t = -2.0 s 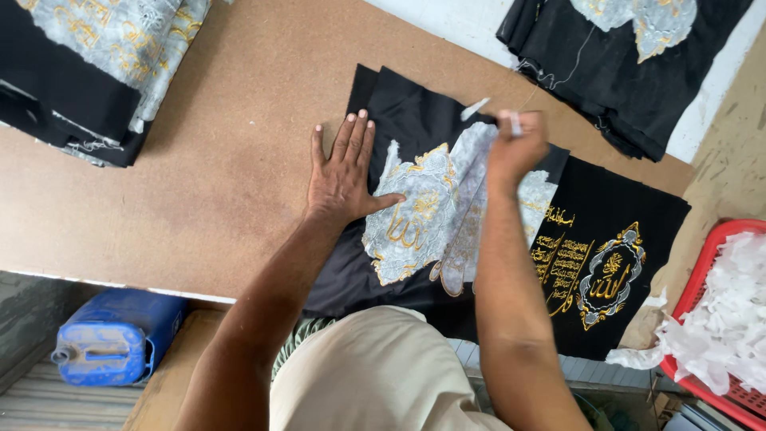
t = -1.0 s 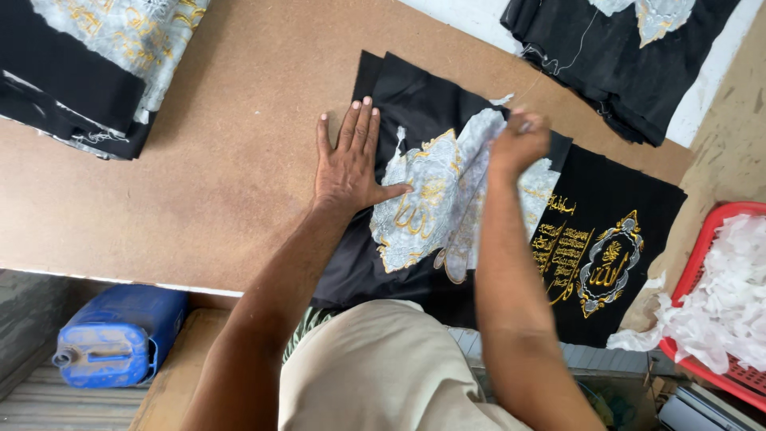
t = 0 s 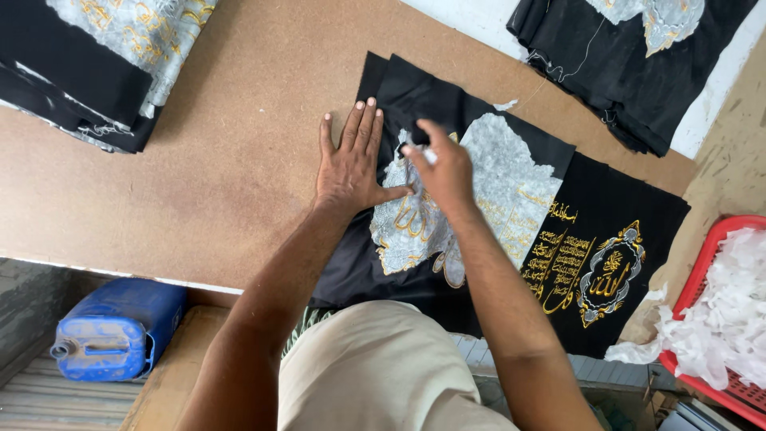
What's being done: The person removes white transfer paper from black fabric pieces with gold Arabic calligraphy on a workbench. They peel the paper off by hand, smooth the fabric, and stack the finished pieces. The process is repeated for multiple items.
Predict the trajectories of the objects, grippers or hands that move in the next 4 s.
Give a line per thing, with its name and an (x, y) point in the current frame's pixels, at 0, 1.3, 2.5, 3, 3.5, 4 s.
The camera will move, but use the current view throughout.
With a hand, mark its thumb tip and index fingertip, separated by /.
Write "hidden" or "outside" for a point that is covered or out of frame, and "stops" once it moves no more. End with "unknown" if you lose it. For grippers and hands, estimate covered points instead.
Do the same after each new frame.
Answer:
wad of torn white paper: (425, 154) (493, 180) (653, 224) (525, 209) (577, 209) (525, 194)
left hand: (410, 197)/(376, 113) (467, 196)/(441, 115) (464, 186)/(441, 118) (465, 182)/(439, 117) stops
right hand: (411, 147)/(425, 127) (488, 182)/(497, 175) (649, 213)/(657, 218) (521, 215)/(520, 204) (565, 209)/(569, 203) (538, 207)/(532, 203)

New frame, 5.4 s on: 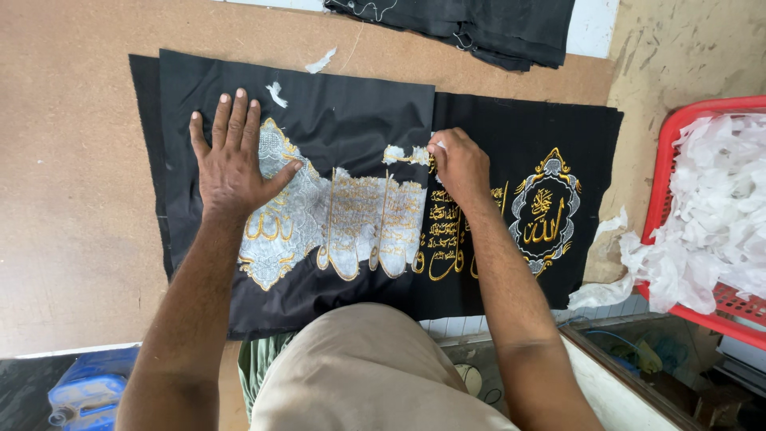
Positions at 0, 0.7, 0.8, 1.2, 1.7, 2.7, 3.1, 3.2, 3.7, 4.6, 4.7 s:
black fabric with gold calligraphy medallions: (381, 201) (381, 201) (381, 201) (393, 204) (399, 211) (402, 214) (386, 206) (386, 206) (386, 206) (383, 195) (386, 196)
wad of torn white paper: (438, 145) (514, 136) (509, 137) (390, 174) (422, 194) (483, 233) (428, 263) (446, 267) (542, 287) (445, 130) (451, 133)
left hand: (300, 165)/(252, 103) (299, 164)/(251, 103) (298, 165)/(251, 104) (308, 156)/(267, 114) (337, 176)/(331, 196) (325, 202)/(309, 158) (325, 303)/(281, 241) (318, 311)/(279, 247) (310, 318)/(276, 254) (386, 305)/(359, 253) (390, 307)/(359, 253)
right hand: (432, 142)/(436, 137) (499, 124)/(502, 122) (490, 127)/(497, 123) (387, 191)/(393, 190) (352, 228)/(380, 202) (501, 199)/(502, 194) (406, 267)/(430, 251) (428, 261)/(436, 255) (573, 259)/(579, 268) (426, 108)/(434, 114) (428, 116)/(437, 117)

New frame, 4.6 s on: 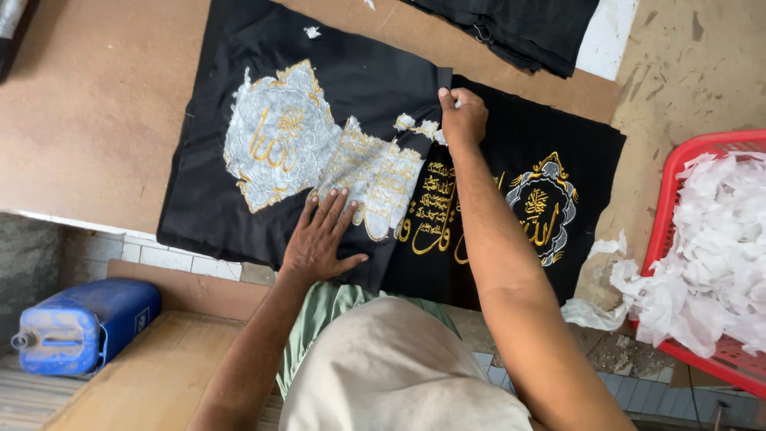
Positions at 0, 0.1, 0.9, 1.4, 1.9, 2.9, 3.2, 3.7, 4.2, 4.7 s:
wad of torn white paper: (455, 105) (459, 104) hidden hidden hidden (446, 197) (337, 213) (308, 168) (278, 121) (247, 72)
left hand: (367, 259)/(353, 200) (370, 261)/(353, 200) (397, 259)/(359, 200) (398, 259)/(359, 200) (376, 262)/(359, 201) (326, 260)/(305, 194) (276, 219)/(230, 169) (271, 220)/(205, 166) stops
right hand: (441, 80)/(448, 90) (440, 82)/(449, 88) (387, 228)/(397, 226) (396, 209)/(402, 207) (392, 227)/(395, 230) (432, 186)/(437, 190) (322, 206)/(333, 194) (289, 172)/(294, 167) (234, 129)/(258, 90) (242, 60)/(255, 63)

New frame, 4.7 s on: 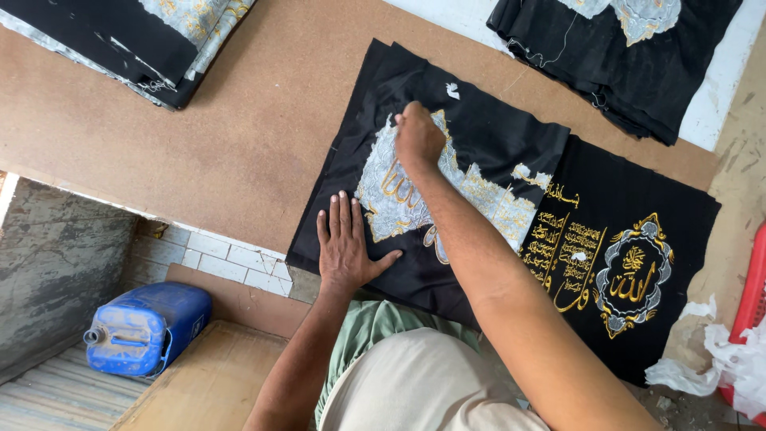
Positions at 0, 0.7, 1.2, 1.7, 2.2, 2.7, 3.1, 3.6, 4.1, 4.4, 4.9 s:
black fabric with gold calligraphy medallions: (503, 213) (503, 213) (503, 213) (503, 213) (503, 213) (503, 213) (503, 213) (514, 214) (534, 222) (446, 186) (438, 186)
wad of torn white paper: (395, 121) (382, 134) (476, 144) (596, 313) hidden hidden hidden hidden hidden hidden hidden
left hand: (401, 254)/(350, 201) (401, 252)/(350, 199) (400, 250)/(350, 199) (407, 239)/(366, 198) (547, 292)/(544, 247) (549, 258)/(547, 222) (533, 262)/(525, 225) (542, 266)/(527, 225) (462, 229)/(456, 207) (353, 196)/(374, 195) (364, 203)/(368, 197)
right hand: (393, 110)/(404, 114) (374, 129)/(383, 126) (484, 101)/(490, 102) (612, 300)/(609, 298) outside (567, 283)/(585, 238) (703, 273)/(738, 272) (654, 283)/(664, 284) (639, 261)/(657, 236) (404, 220)/(416, 195) (382, 269)/(424, 214)

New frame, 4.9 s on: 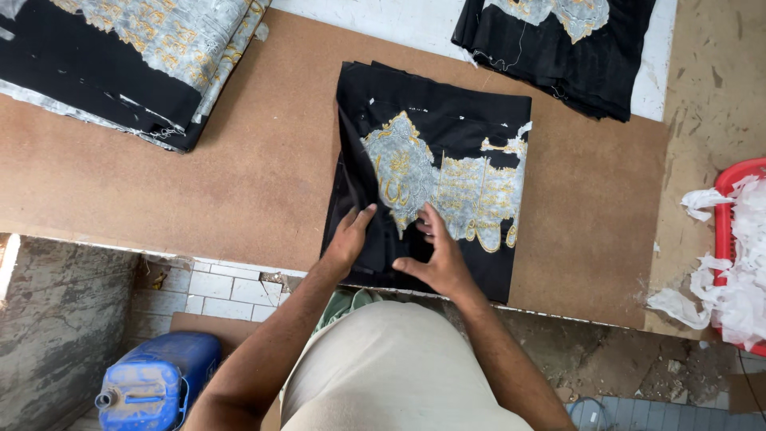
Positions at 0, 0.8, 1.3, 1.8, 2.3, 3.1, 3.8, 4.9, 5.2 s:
black fabric with gold calligraphy medallions: (431, 186) (524, 195) (524, 202) (517, 203) (518, 203) (497, 203) (515, 205) (425, 186) (421, 188)
left hand: (371, 206)/(371, 203) (347, 238)/(321, 234) (342, 226)/(333, 235) (388, 194)/(387, 209) (363, 240)/(345, 222) (357, 240)/(308, 230) (352, 229)/(320, 206) (336, 211)/(343, 216) (340, 223)/(331, 217)
right hand: (399, 259)/(428, 206) (668, 277)/(662, 270) (637, 274)/(659, 270) (421, 224)/(423, 206) (565, 208)/(556, 206) (651, 300)/(663, 307) (636, 272)/(659, 282) (382, 229)/(398, 207) (500, 201)/(522, 203)

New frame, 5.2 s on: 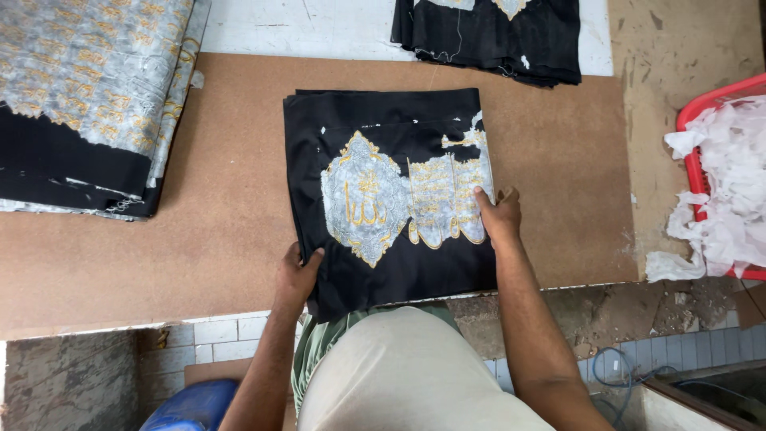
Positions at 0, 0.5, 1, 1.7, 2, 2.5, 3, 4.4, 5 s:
black fabric with gold calligraphy medallions: (393, 198) (441, 198) (487, 189) (492, 175) (562, 171) (671, 15) outside stops
small white paper scrap: (476, 119) (476, 119) (546, 50) (483, 45) (359, 119) hidden hidden hidden hidden
folded black fabric with rectangular paper backing: (78, 90) (78, 90) (78, 90) (78, 90) (78, 90) (78, 90) (78, 90) (342, 190) (476, 193)
left hand: (321, 251)/(311, 247) (356, 230)/(331, 209) (587, 56)/(567, 53) (534, 25)/(516, 34) (389, 107)/(376, 109) (302, 313)/(294, 319) (261, 326)/(245, 330) (450, 258)/(442, 238) (403, 263)/(392, 246)
right hand: (473, 191)/(496, 188) (550, 182)/(545, 163) (615, 179)/(602, 151) (631, 152)/(605, 137) (762, 106)/(737, 92) outside (414, 201)/(408, 189) (436, 212)/(432, 215) (558, 228)/(555, 226)

